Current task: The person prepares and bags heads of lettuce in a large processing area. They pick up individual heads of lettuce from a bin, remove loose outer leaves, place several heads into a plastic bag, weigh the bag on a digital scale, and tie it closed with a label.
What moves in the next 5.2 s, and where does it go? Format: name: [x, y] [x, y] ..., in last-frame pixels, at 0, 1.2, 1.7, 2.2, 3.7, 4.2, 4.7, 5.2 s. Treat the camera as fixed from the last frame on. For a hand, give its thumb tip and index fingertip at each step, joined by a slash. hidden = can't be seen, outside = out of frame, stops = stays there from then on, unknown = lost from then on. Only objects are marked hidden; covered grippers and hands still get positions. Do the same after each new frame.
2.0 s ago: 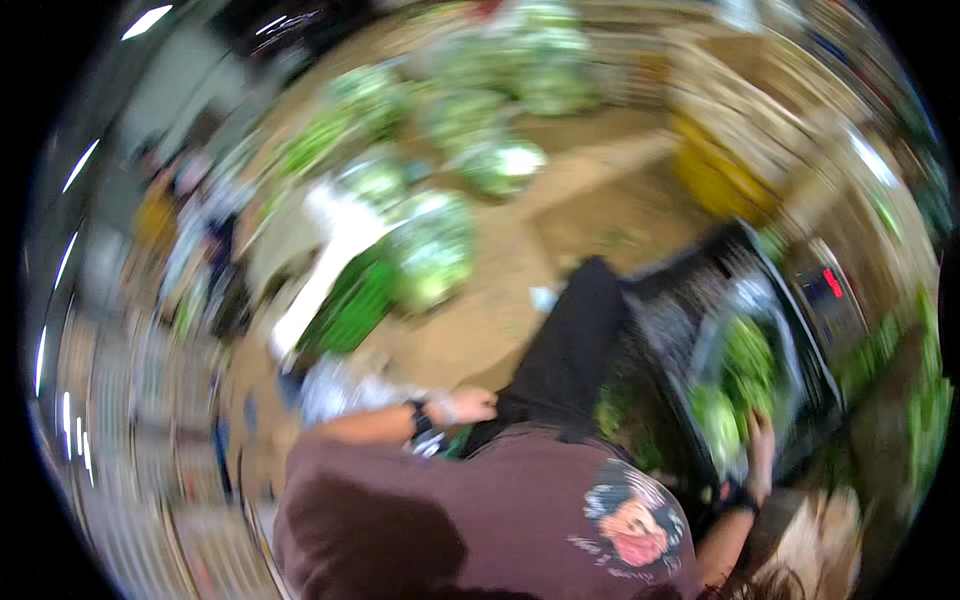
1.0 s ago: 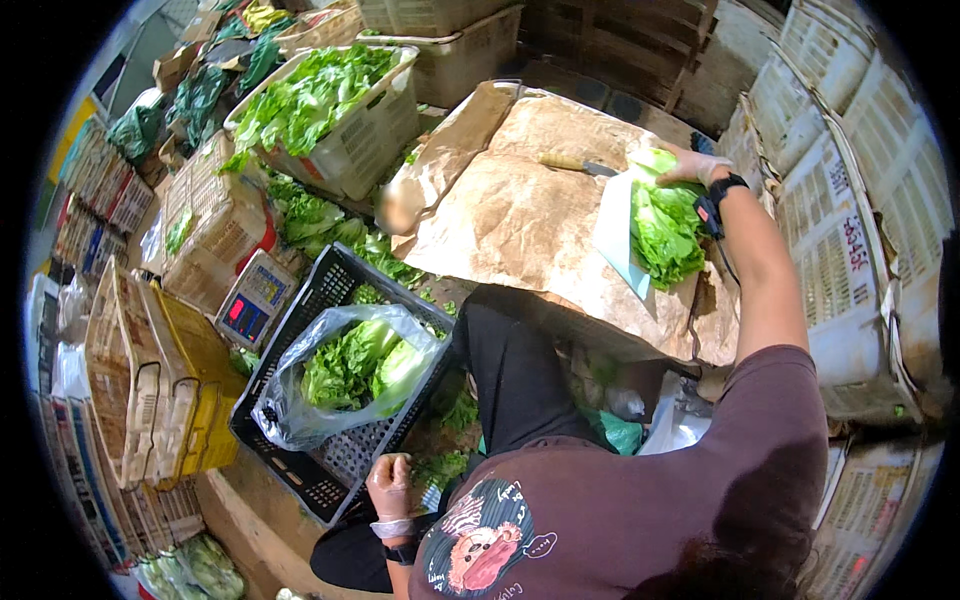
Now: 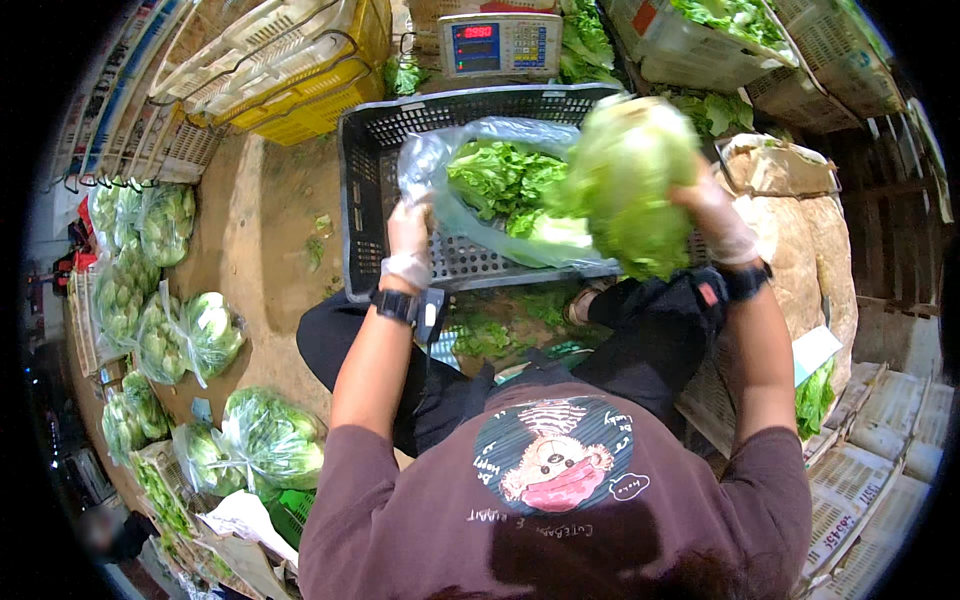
clear plastic bag: [495, 187] [548, 212] [547, 215] [509, 191] [529, 207] stops
head of lettuce: [630, 183] [464, 217] [464, 217] [464, 217] hidden hidden hidden hidden
head of lettuce: [814, 399] [806, 390] [852, 400] [537, 215] [544, 211] stops
crumpled brown paper sheet: [792, 262] [792, 262] [792, 262] [792, 262] [763, 302] [774, 312] [774, 308] [789, 319]
left hand: [432, 209]/[429, 197] [439, 201]/[389, 171] [471, 212]/[410, 174] [424, 191]/[424, 176] [743, 342]/[771, 322] [728, 411]/[770, 411] [741, 406]/[751, 405] [765, 390]/[772, 383]
right hand: [674, 187]/[653, 141] [802, 384]/[833, 374] [834, 420]/[845, 412] [570, 239]/[552, 198] [785, 445]/[787, 447] [761, 440]/[767, 440] [765, 430]/[777, 426] [766, 486]/[772, 477]

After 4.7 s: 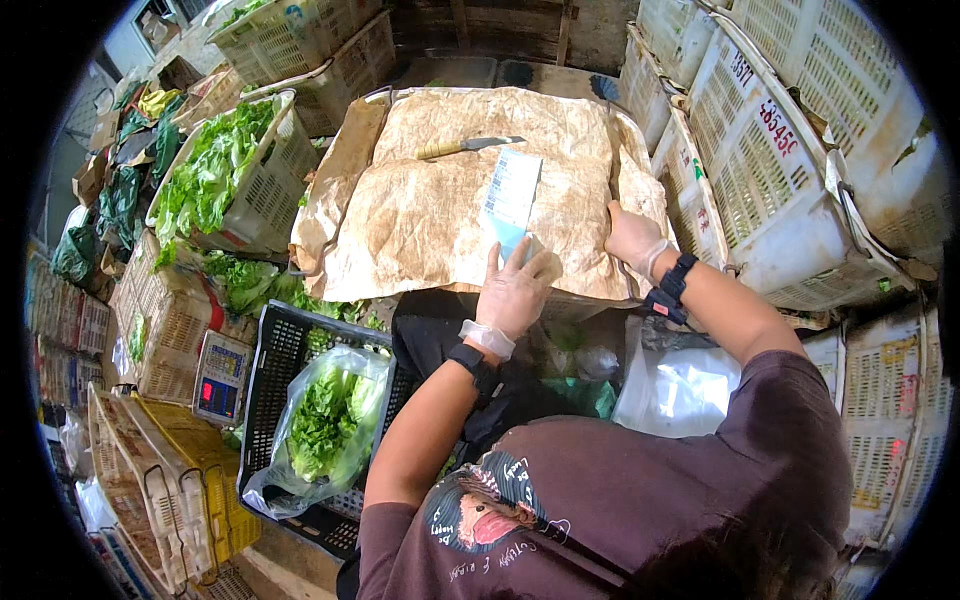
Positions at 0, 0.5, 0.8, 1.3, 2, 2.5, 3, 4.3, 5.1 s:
head of lettuce: hidden hidden hidden [619, 247] [619, 247] [607, 238] [620, 186] [405, 389] [379, 431]
crumpled brown paper sheet: [487, 198] [489, 192] [482, 202] [453, 194] [422, 194] [414, 185] stops
left hand: [546, 288]/[553, 272] [523, 264]/[526, 248] [494, 252]/[502, 252] [505, 281]/[482, 241] [462, 292]/[436, 256] [439, 303]/[414, 268] [448, 308]/[425, 273] [386, 399]/[387, 339] [348, 435]/[373, 355]
right hand: [614, 236]/[616, 216] [692, 235]/[686, 222] [637, 255]/[649, 202] [510, 57]/[509, 46] [587, 259]/[558, 260] [589, 269]/[568, 274] [658, 208]/[645, 162] [411, 306]/[396, 280] [343, 307]/[348, 302]

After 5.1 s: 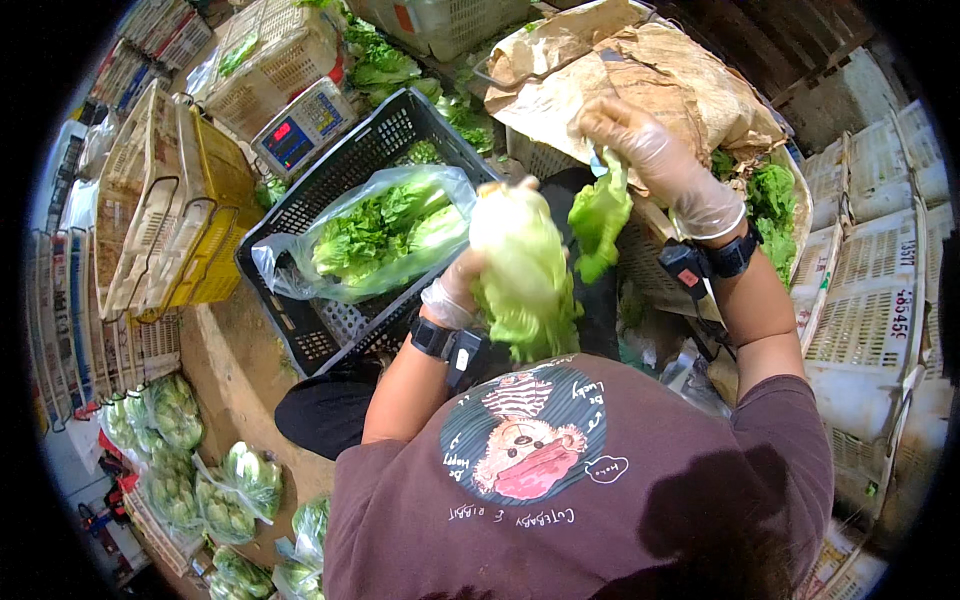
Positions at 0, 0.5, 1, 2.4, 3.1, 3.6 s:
head of lettuce: [522, 270] [542, 249] [518, 243] [502, 255] [479, 232] [433, 222]
loose lettuce leaves: [600, 217] [595, 234] [591, 250] [588, 287] [553, 282] [558, 289]
left hand: [479, 250]/[534, 196] [481, 218]/[516, 198] [538, 254]/[501, 187] [530, 261]/[499, 189] [511, 253]/[459, 183] [486, 240]/[459, 202]
right hand: [579, 131]/[566, 132] [565, 167]/[533, 172] [532, 180]/[535, 167] [529, 213]/[524, 187] [525, 198]/[518, 181] [513, 212]/[514, 209]

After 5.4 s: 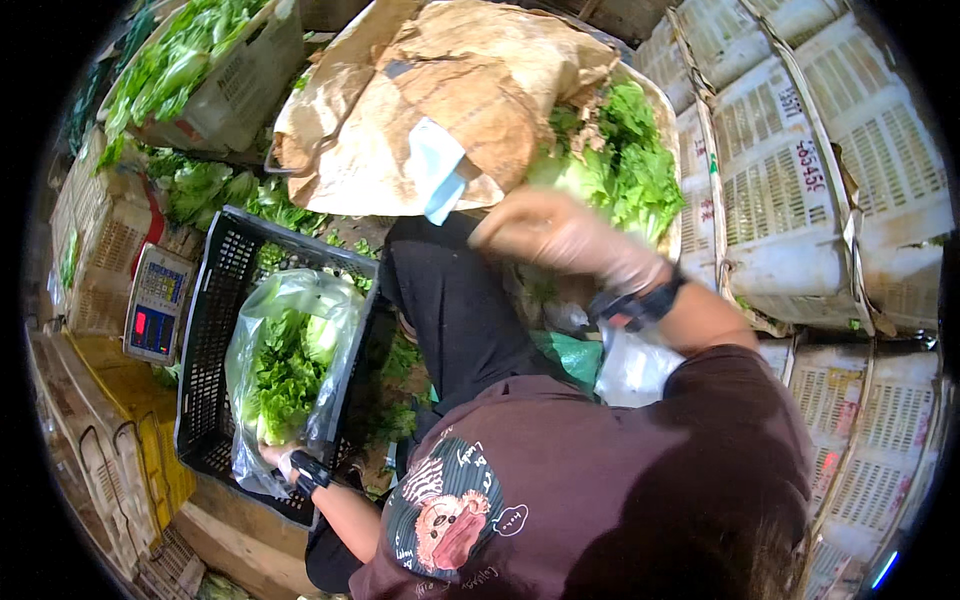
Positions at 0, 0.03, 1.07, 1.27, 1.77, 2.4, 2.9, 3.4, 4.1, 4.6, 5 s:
head of lettuce: [279, 402] [279, 407] [280, 409] [277, 401] [277, 401] [270, 434] [270, 434] hidden hidden hidden hidden
head of lettuce: [642, 187] [642, 187] [667, 178] [672, 185] [693, 159] [384, 382] [361, 389] [260, 443] [308, 431] [321, 461] [332, 446]
dark green lettuce leaf: hidden hidden hidden hidden hidden hidden [393, 180] [79, 196] hidden hidden hidden
left hand: [252, 431]/[263, 424] [252, 436]/[264, 430] [294, 408]/[284, 405] [292, 404]/[282, 402] [259, 416]/[256, 398] [319, 400]/[339, 358] [316, 417]/[335, 369] [306, 439]/[272, 439] [306, 493]/[294, 438] [331, 519]/[310, 473] [353, 479]/[336, 454]
right hand: [494, 244]/[485, 242] [530, 220]/[522, 219] [714, 204]/[697, 191] [697, 230]/[695, 201] [757, 168]/[740, 163] [472, 288]/[437, 260] [459, 228]/[424, 222] [96, 177]/[109, 153] [336, 357]/[316, 342] [329, 389]/[306, 358] [317, 389]/[303, 373]

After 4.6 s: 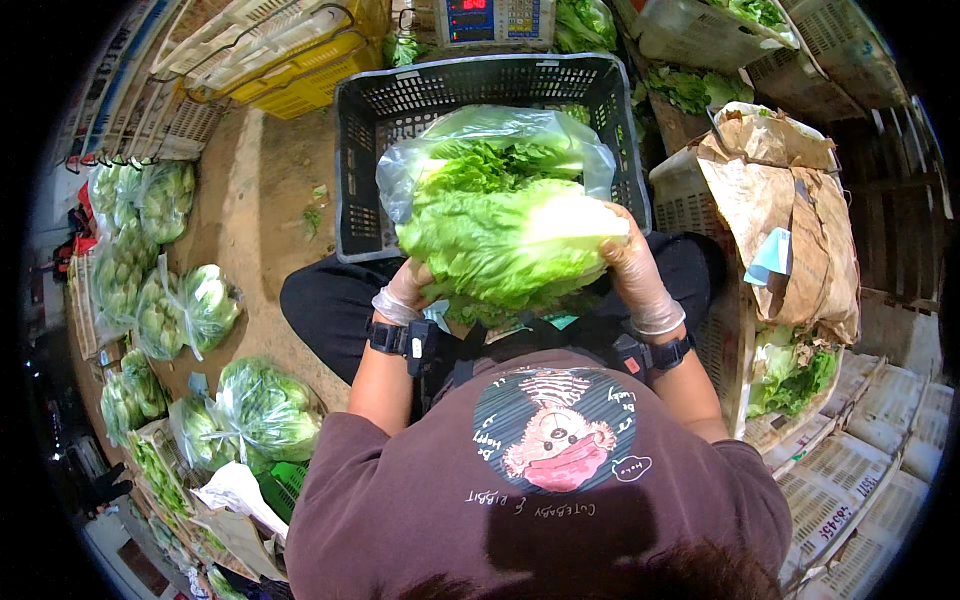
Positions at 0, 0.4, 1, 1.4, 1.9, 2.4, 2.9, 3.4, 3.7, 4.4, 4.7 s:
clear plastic bag: [492, 159] [492, 159] [492, 159] [522, 166] [516, 172] stops
head of lettuce: [510, 247] [518, 253] [452, 208] [525, 178] stops
large pale head of lettuce: [774, 360] [774, 360] [774, 360] [774, 360] [774, 360] [774, 360] [774, 360] [772, 350] [785, 361] [812, 395] [786, 395]
left hand: [426, 276]/[457, 236] [462, 282]/[473, 254] [393, 244]/[406, 227] [505, 177]/[493, 170] [481, 176]/[491, 178] [506, 232]/[495, 265] [476, 213]/[483, 230] [493, 202]/[500, 213] [503, 219]/[510, 212] [591, 247]/[598, 230] [747, 396]/[801, 301]
right hand: [609, 239]/[596, 201] [615, 229]/[608, 208] [577, 147]/[618, 99] [648, 178]/[635, 168] [665, 244]/[658, 223] [762, 406]/[764, 389] [746, 434]/[761, 399] [752, 362]/[757, 335] [760, 370]/[784, 347] [837, 426]/[843, 405] [821, 408]/[829, 372]

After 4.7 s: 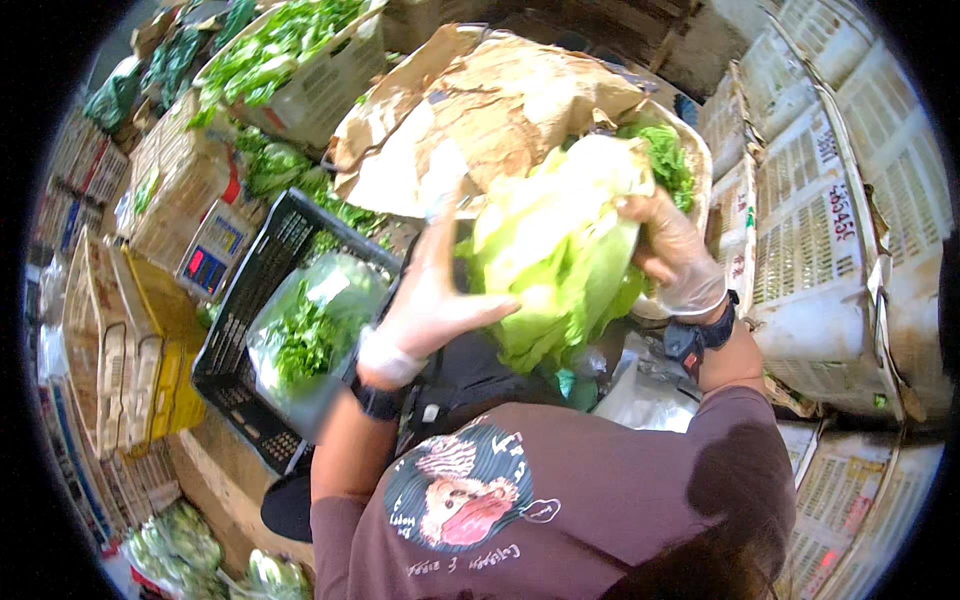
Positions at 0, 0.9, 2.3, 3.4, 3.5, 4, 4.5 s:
large pale head of lettuce: [558, 247] [488, 324] [457, 315] [440, 303] [438, 302] [363, 320] [379, 351]
left hand: [512, 304]/[454, 185] [431, 309]/[463, 295] [425, 319]/[449, 292] [363, 299]/[363, 271] [362, 295]/[363, 271] [333, 314]/[348, 270] [360, 337]/[383, 310]
right hand: [613, 202]/[594, 164] [534, 252]/[497, 232] [534, 250]/[501, 212] [505, 263]/[462, 271] [500, 260]/[460, 267] [390, 349]/[381, 237] [382, 320]/[372, 295]

